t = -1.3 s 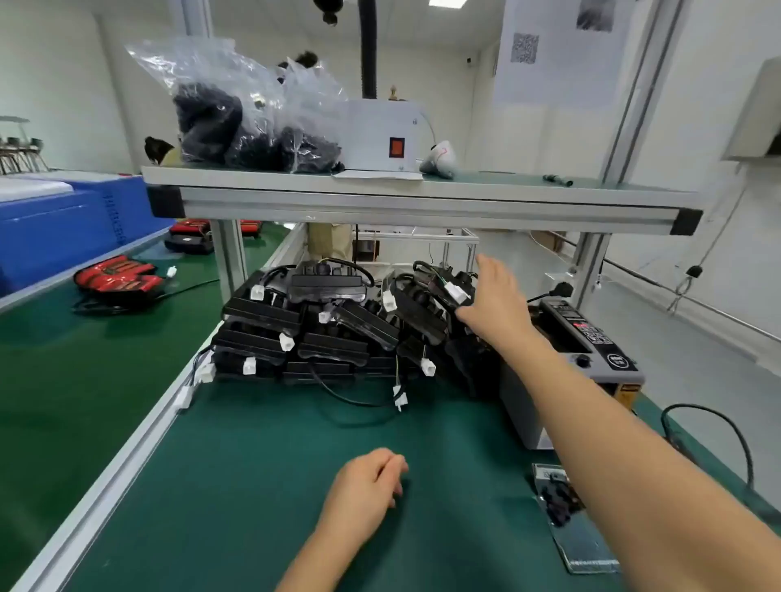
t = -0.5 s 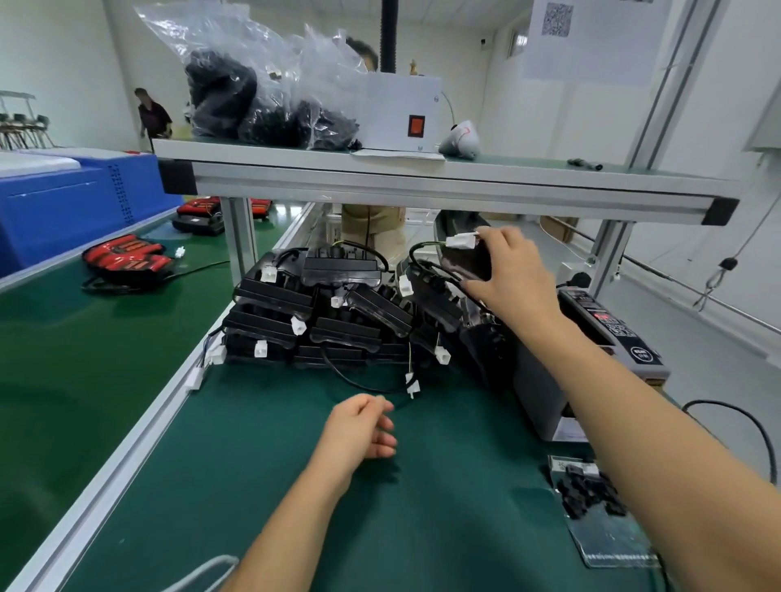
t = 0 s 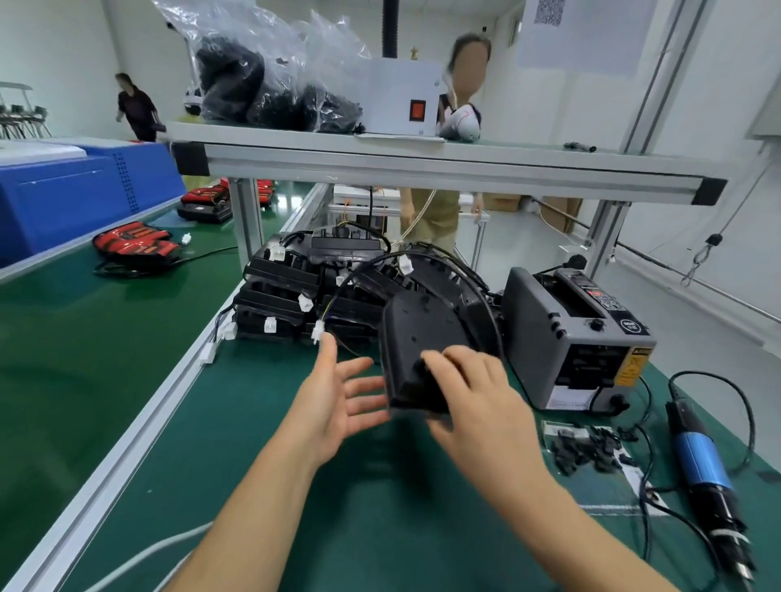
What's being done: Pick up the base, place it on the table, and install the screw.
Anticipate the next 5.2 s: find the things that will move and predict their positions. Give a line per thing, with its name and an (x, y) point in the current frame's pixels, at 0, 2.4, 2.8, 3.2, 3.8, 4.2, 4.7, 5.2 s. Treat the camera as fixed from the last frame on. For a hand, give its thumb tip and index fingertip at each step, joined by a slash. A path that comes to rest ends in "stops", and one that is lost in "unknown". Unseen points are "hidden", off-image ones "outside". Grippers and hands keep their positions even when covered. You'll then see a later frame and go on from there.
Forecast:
black plastic base with cable: (425, 348) (411, 473) stops
small black cable clamp: hidden hidden hidden hidden (586, 424) (559, 439) (511, 440) (461, 471)

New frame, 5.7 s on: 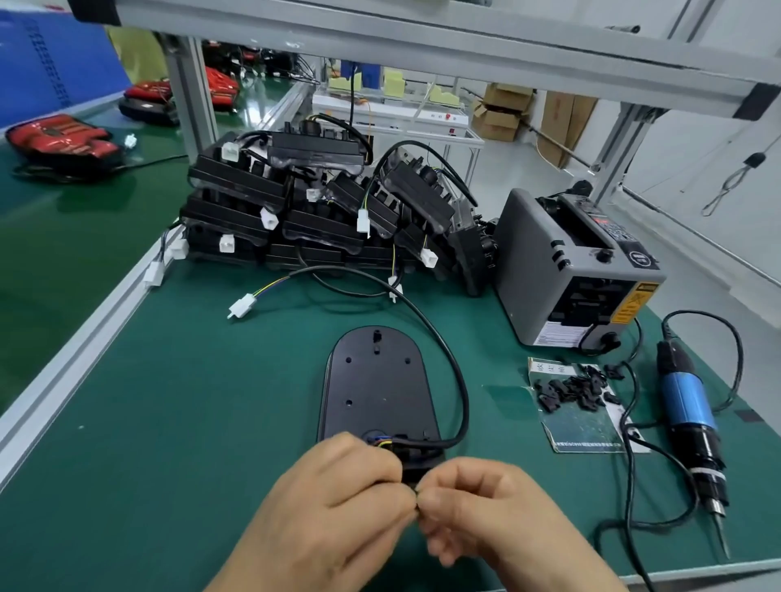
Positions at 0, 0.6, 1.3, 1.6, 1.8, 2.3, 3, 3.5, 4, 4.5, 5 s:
small black cable clamp: (416, 492) (407, 440) (409, 435) (414, 437) (414, 442) (414, 443) (412, 433) stops
left hand: (412, 487)/(400, 504) (398, 446)/(402, 442) (406, 453)/(406, 439) (418, 457)/(404, 446) (419, 458)/(400, 445) (407, 449)/(408, 440) stops
right hand: (414, 513)/(413, 520) (407, 454)/(421, 469) (406, 447)/(418, 444) (413, 440)/(416, 439) (412, 442)/(417, 450) (409, 440)/(410, 443) (575, 375)/(554, 368) (575, 379)/(563, 373) (551, 386)/(547, 383) (556, 392)/(555, 391) (549, 392)/(546, 387)

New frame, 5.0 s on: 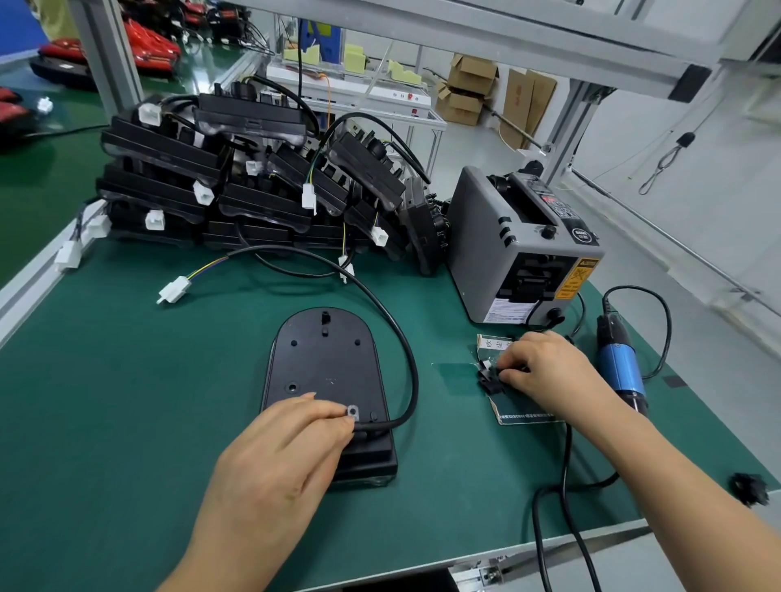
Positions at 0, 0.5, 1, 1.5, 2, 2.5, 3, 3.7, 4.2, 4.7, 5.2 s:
small black cable clamp: (353, 415) (353, 415) (353, 415) (353, 414) (350, 418) (348, 421) (345, 425) (340, 431) (344, 435) hidden hidden
small black screw: hidden (507, 355) (385, 394) (353, 410) (351, 418) (351, 414) (355, 418) (342, 422) stops
left hand: (343, 432)/(349, 424) (341, 431)/(349, 422) (342, 427)/(347, 425) (341, 426)/(343, 424) (337, 427)/(340, 429) (341, 428)/(336, 430) (340, 440)/(340, 424) (343, 443)/(326, 439) (341, 444)/(328, 441) (353, 441)/(353, 432) (321, 440)/(333, 436)
right hand: (497, 367)/(494, 363) (511, 364)/(512, 359) (387, 407)/(391, 398) (347, 412)/(347, 405) (338, 425)/(351, 405) (347, 421)/(355, 412) (353, 426)/(362, 421) (342, 421)/(344, 418) stops

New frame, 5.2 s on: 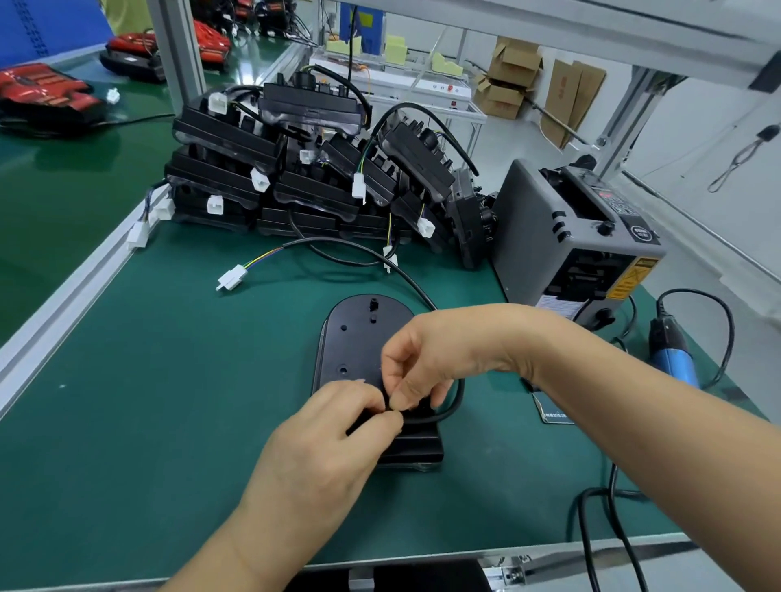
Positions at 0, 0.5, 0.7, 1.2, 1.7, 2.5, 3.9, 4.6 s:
blue and black electric screwdriver: (674, 364) (674, 364) (674, 364) (674, 364) (680, 404) (566, 232) (432, 231) (537, 216)
right hand: (388, 406)/(391, 397) (387, 399)/(387, 396) (379, 385)/(384, 395) (543, 294)/(533, 306) (637, 372)/(666, 371) (575, 148)/(568, 161) (436, 169)/(448, 161) (513, 162)/(523, 163)

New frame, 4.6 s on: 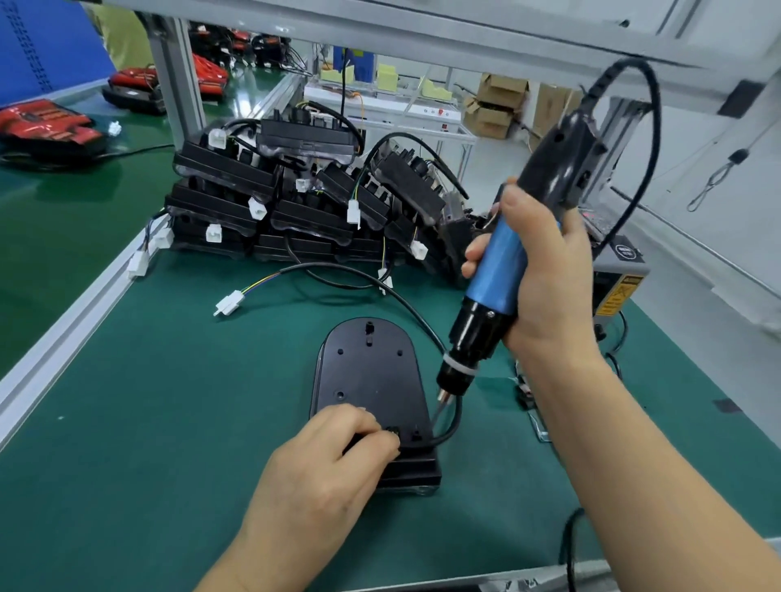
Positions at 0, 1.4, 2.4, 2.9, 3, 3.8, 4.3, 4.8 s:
blue and black electric screwdriver: (505, 262) (625, 382) (633, 394) stops
small piece of clear tape: hidden hidden hidden hidden hidden (585, 288) (437, 340) (345, 388)
left hand: (380, 445)/(387, 443) (391, 443)/(392, 435) (396, 440)/(397, 432) (366, 431)/(369, 384) (364, 441)/(368, 383) (366, 444)/(367, 382) (306, 368)/(322, 359) (319, 371)/(328, 354)
right hand: (495, 194)/(506, 193) (599, 343)/(619, 357) (609, 358)/(631, 345) (590, 311)/(584, 313) (587, 307)/(583, 311) (584, 288)/(592, 295) (440, 337)/(446, 345) (340, 384)/(346, 391)

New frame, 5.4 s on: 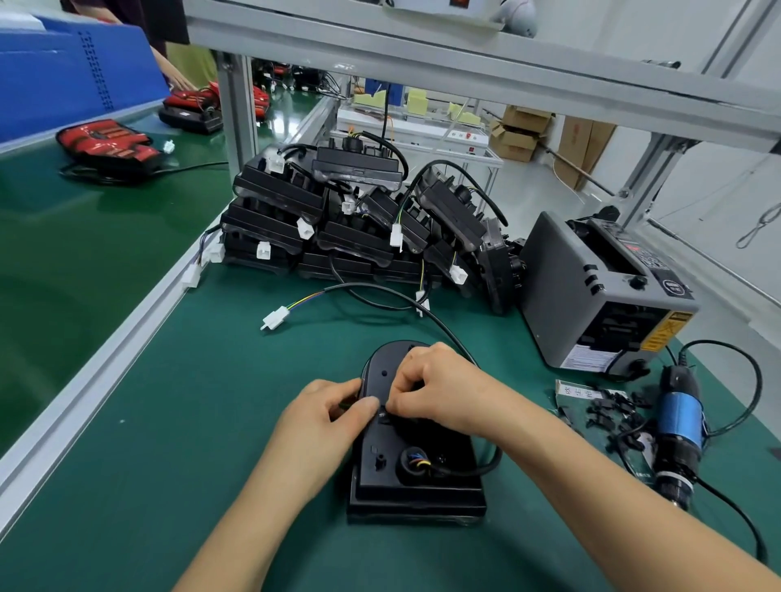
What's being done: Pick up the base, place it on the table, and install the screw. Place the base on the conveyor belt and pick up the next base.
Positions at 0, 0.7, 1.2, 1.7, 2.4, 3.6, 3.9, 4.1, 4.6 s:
black plastic base with cable: (414, 432) (414, 432) (414, 432) (412, 428) (388, 400) outside outside outside outside
small piece of clear tape: (384, 413) (388, 413) (384, 413) (384, 413) (357, 386) outside outside hidden hidden
left hand: (375, 397)/(383, 383) (341, 425)/(395, 390) (314, 311)/(316, 289) (326, 378)/(313, 400) (360, 422)/(376, 394) outside outside outside (172, 276)/(173, 245)
right hand: (385, 403)/(392, 414) (424, 391)/(397, 396) (472, 399)/(500, 380) (468, 411)/(483, 417) (420, 363)/(415, 387) (339, 400)/(330, 402) (343, 405)/(333, 403) (344, 410)/(334, 408) (434, 275)/(443, 252)

